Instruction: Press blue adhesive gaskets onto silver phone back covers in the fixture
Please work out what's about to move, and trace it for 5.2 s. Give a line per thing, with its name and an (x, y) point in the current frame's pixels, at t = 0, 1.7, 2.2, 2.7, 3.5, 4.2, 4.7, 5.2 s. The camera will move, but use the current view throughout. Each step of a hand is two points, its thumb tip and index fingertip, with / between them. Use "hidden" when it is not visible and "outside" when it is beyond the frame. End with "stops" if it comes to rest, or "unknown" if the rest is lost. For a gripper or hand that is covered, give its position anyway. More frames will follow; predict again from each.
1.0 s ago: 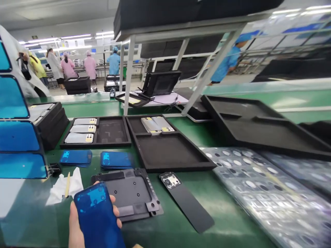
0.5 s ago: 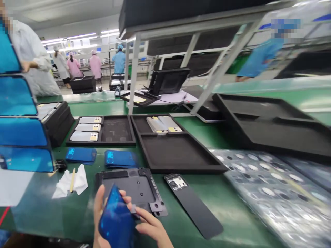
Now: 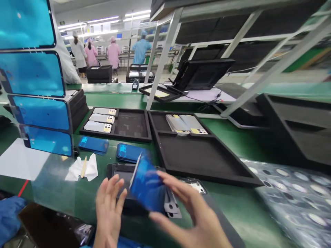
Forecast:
phone back cover with blue film: (147, 185) (125, 166) stops
clear strip of blue gaskets: (36, 93) (50, 90) (28, 102) outside (31, 120) (70, 115) (56, 137) (49, 135)
blue adhesive gasket: (48, 141) (62, 145) (54, 163) (31, 199) (55, 203) (76, 203) (79, 216) (84, 232)
blue adhesive gasket: (41, 114) (50, 122) (34, 142) (9, 185) (44, 196) (64, 187) (46, 207) (36, 226)
left hand: (99, 227)/(101, 180) (22, 152)/(31, 151) (10, 174)/(19, 181) outside (30, 215)/(32, 221) (35, 221)/(44, 222) outside outside/(49, 247)

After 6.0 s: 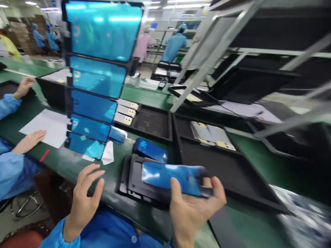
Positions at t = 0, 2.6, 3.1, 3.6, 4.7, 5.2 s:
blue adhesive gasket: (173, 178) (154, 164) (154, 164) (154, 164) hidden hidden
silver phone back cover: (225, 227) hidden hidden (180, 193) (161, 179) (160, 178)

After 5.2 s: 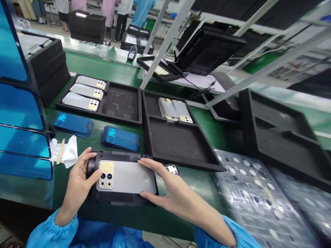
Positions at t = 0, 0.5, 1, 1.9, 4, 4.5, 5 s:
silver phone back cover: (127, 177) (125, 176) (124, 175) (124, 175) hidden hidden (224, 141)
right hand: (146, 189)/(139, 161) (145, 189)/(138, 160) (141, 188)/(133, 160) (135, 198)/(143, 175) (132, 163)/(137, 157) unknown

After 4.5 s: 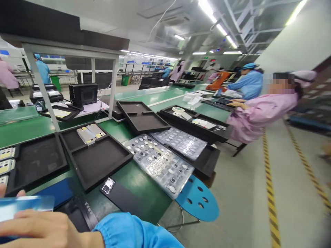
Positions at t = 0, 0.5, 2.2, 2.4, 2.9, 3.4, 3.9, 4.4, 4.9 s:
silver phone back cover: hidden (52, 204) outside outside outside outside outside outside outside

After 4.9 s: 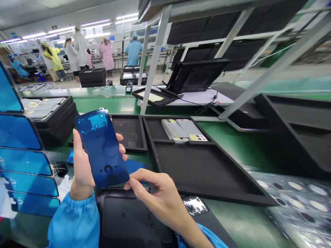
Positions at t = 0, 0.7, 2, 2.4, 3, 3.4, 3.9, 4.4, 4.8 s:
clear strip of blue gaskets: (20, 134) (20, 134) (20, 134) (20, 134) (24, 119) outside (24, 135) (47, 188) (47, 188)
blue adhesive gasket: (102, 149) (105, 149) (131, 168) (131, 171) (129, 166) stops
silver phone back cover: (102, 149) (105, 149) (131, 168) (131, 171) (129, 166) stops
blue adhesive gasket: (35, 205) (35, 205) (35, 205) (35, 205) (46, 230) (54, 243) outside (143, 207) (136, 211)
right hand: (131, 179)/(126, 191) (130, 175)/(127, 186) (136, 175)/(137, 169) (139, 173)/(139, 165) outside outside outside (145, 214)/(185, 201) (144, 225)/(169, 207)

